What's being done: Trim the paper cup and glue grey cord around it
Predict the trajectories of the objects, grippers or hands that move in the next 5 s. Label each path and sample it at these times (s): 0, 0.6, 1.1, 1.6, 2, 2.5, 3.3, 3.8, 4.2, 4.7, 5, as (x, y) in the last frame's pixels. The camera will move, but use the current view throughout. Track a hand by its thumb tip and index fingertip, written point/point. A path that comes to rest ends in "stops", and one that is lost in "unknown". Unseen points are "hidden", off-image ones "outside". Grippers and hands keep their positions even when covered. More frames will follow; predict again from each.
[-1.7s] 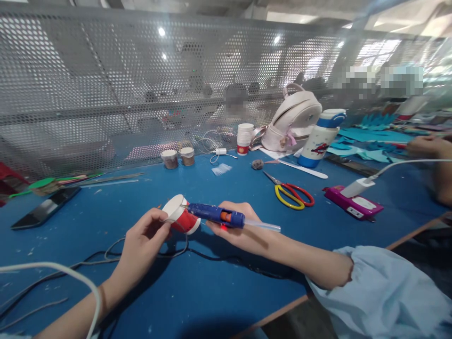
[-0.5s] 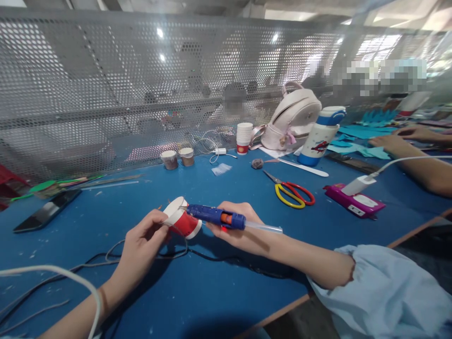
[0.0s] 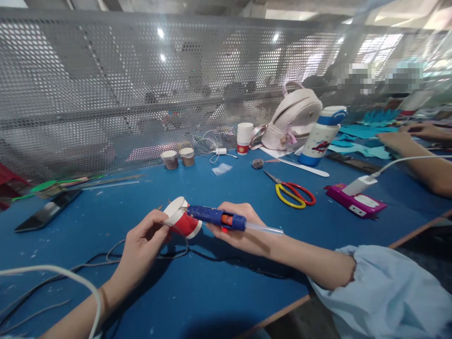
red and white paper cup: (183, 218) (179, 216) (180, 216) (181, 217) (181, 216) (181, 217) (179, 216) (174, 214) (163, 214) (161, 218) (162, 219)
blue hot glue gun: (218, 218) (218, 211) (217, 217) (217, 215) (218, 218) (216, 216) (219, 197) (223, 201) stops
grey cord: (186, 250) (186, 248) (186, 248) (187, 248) (187, 248) (187, 247) (186, 248) (182, 250) (176, 253) (168, 249) (168, 247)
left hand: (170, 223)/(172, 231) (170, 221)/(169, 228) (170, 223)/(170, 229) (171, 223)/(171, 229) (170, 224)/(172, 229) (171, 223)/(172, 230) (170, 222)/(170, 225) (168, 221)/(168, 222) (164, 232)/(166, 230) (157, 231)/(158, 229) (158, 233)/(160, 233)
right hand: (210, 226)/(216, 227) (209, 219)/(216, 220) (209, 225)/(216, 227) (209, 224)/(216, 226) (210, 226)/(216, 227) (210, 225)/(216, 226) (215, 206)/(216, 205) (211, 233)/(216, 234) (172, 228)/(177, 230) (170, 221)/(174, 222) (173, 226)/(166, 231)

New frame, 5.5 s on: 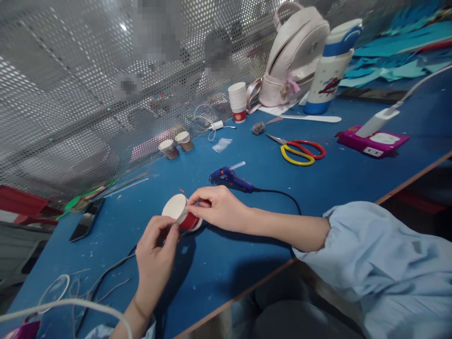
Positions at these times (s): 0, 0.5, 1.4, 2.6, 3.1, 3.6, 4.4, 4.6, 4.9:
red and white paper cup: (181, 213) (182, 215) (182, 214) (180, 215) (180, 215) (180, 213) (177, 212) (170, 209) (178, 213)
grey cord: (189, 233) (185, 233) (185, 236) (189, 242) (189, 242) (191, 241) (190, 241) (181, 244) (184, 243)
left hand: (176, 224)/(180, 227) (175, 224)/(179, 228) (174, 228)/(178, 232) (176, 228)/(180, 234) (175, 226)/(179, 231) (181, 229)/(185, 233) (163, 223)/(167, 224) (158, 222)/(163, 221) (162, 227)/(167, 226)
right hand: (190, 208)/(188, 211) (189, 204)/(189, 208) (189, 204)/(190, 208) (191, 212)/(194, 220) (190, 214)/(190, 218) (191, 214)/(195, 220) (198, 194)/(218, 204) (201, 248)/(209, 248) (194, 218)/(184, 199)

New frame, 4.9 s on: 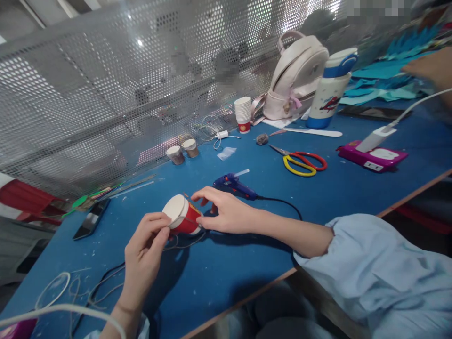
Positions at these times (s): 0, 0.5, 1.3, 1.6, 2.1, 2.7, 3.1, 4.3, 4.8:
blue hot glue gun: (232, 185) (232, 185) (232, 185) (232, 185) (232, 186) (227, 183) (222, 217) (222, 226) (223, 222)
grey cord: (186, 246) (189, 246) (192, 246) (190, 247) (203, 243) stops
left hand: (166, 228)/(172, 227) (176, 226)/(179, 222) (183, 227)/(186, 227) (182, 224)/(185, 226) (179, 221)/(180, 222) (183, 220)/(183, 222) (185, 217)/(186, 221) (189, 220)/(190, 224) (189, 220)/(189, 224)
right hand: (198, 221)/(189, 202) (193, 231)/(185, 197) (190, 224)/(193, 225) (195, 229)/(199, 232) (251, 193)/(255, 188) (229, 192)/(229, 193) (220, 227)/(221, 222) (225, 231)/(223, 225) (222, 231)/(223, 224)

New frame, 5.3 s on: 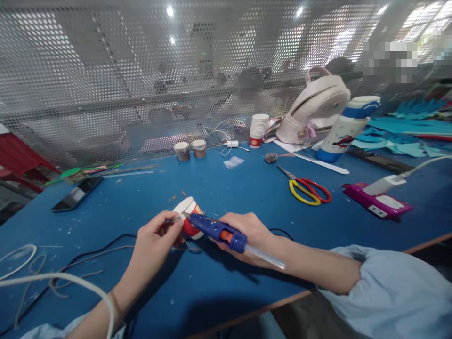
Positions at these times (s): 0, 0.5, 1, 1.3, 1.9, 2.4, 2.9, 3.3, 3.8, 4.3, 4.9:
red and white paper cup: (189, 217) (190, 217) (186, 211) (185, 211) (182, 209) (182, 211) (185, 214) (185, 215) (185, 215) (190, 223) (191, 223)
blue hot glue gun: (219, 232) (218, 235) (231, 190) (228, 192) (233, 197) stops
grey cord: (193, 250) (193, 249) (193, 249) (197, 247) (198, 248) (197, 248) (194, 240) (194, 241) (195, 241) (194, 249) (194, 249)
left hand: (184, 219)/(182, 223) (184, 220)/(183, 224) (178, 217)/(178, 218) (177, 215)/(178, 215) (183, 224)/(184, 222) (185, 226)/(187, 225) (186, 228)/(189, 228) (186, 229)/(189, 231) (185, 230)/(188, 236) (188, 228)/(189, 230) (186, 227)/(187, 235)
right hand: (217, 241)/(218, 233) (216, 243)/(218, 236) (223, 196)/(226, 205) (224, 196)/(227, 200) (189, 229)/(196, 221) (195, 228)/(198, 223) (199, 219)/(200, 225) (199, 219)/(199, 224) (199, 221)/(190, 221) (198, 222)/(195, 229) (198, 227)/(195, 227)

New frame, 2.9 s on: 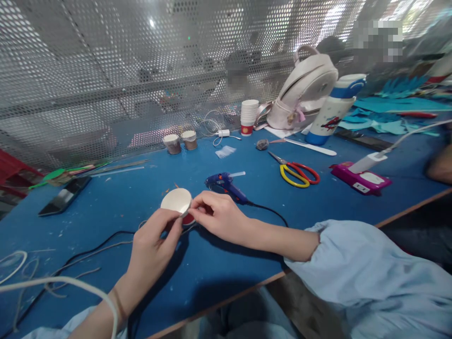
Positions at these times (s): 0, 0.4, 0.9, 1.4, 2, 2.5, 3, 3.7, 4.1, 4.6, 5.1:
red and white paper cup: (178, 205) (178, 207) (178, 207) (183, 214) (185, 214) (183, 213) (181, 213) (181, 208) (183, 206) stops
blue hot glue gun: (225, 186) (225, 186) (225, 186) (225, 186) (225, 186) (225, 186) (225, 186) (223, 183) (221, 181) (220, 221) (215, 230)
grey cord: (189, 230) (189, 230) (189, 231) (190, 238) (189, 238) (186, 236) (192, 240) (191, 249) (191, 248) stops
left hand: (180, 220)/(184, 219) (180, 221)/(184, 222) (179, 221)/(183, 227) (181, 219)/(183, 221) (180, 218)/(181, 226) (177, 216)/(178, 225) (172, 215)/(174, 218) (167, 214)/(171, 216) (166, 216)/(172, 215) (171, 216)/(172, 214) (176, 216)/(176, 218)
right hand: (192, 210)/(193, 215) (193, 209)/(193, 214) (192, 211)/(184, 212) (191, 212)/(189, 220) (192, 217)/(188, 217) (191, 228)/(190, 235) (202, 266)/(205, 263) (226, 195)/(231, 191) (220, 189)/(216, 192) (217, 230)/(217, 224) (216, 236)/(213, 228)

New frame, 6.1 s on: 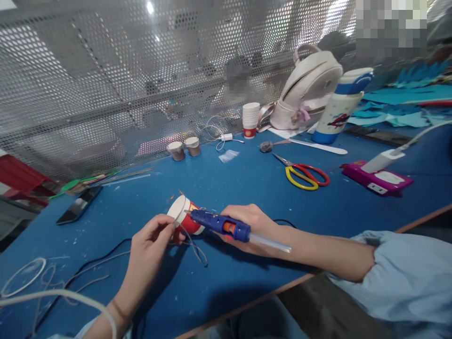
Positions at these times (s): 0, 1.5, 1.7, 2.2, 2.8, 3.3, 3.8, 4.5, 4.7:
blue hot glue gun: (222, 225) (231, 187) (227, 186) (234, 191) stops
grey cord: (197, 253) (196, 255) (196, 256) (197, 255) (197, 246) (191, 239) (191, 238) (187, 230) (187, 230)
left hand: (176, 222)/(178, 227) (173, 222)/(177, 227) (173, 221)/(175, 223) (175, 222)/(176, 222) (179, 229)/(182, 233) (180, 231)/(183, 238) (180, 233)/(183, 239) (180, 232)/(181, 243) (179, 233)/(179, 244)
right hand: (220, 235)/(220, 228) (222, 197)/(231, 207) (222, 191)/(225, 194) (232, 211)/(239, 215) (187, 230)/(194, 230) (191, 227)/(197, 230) stops

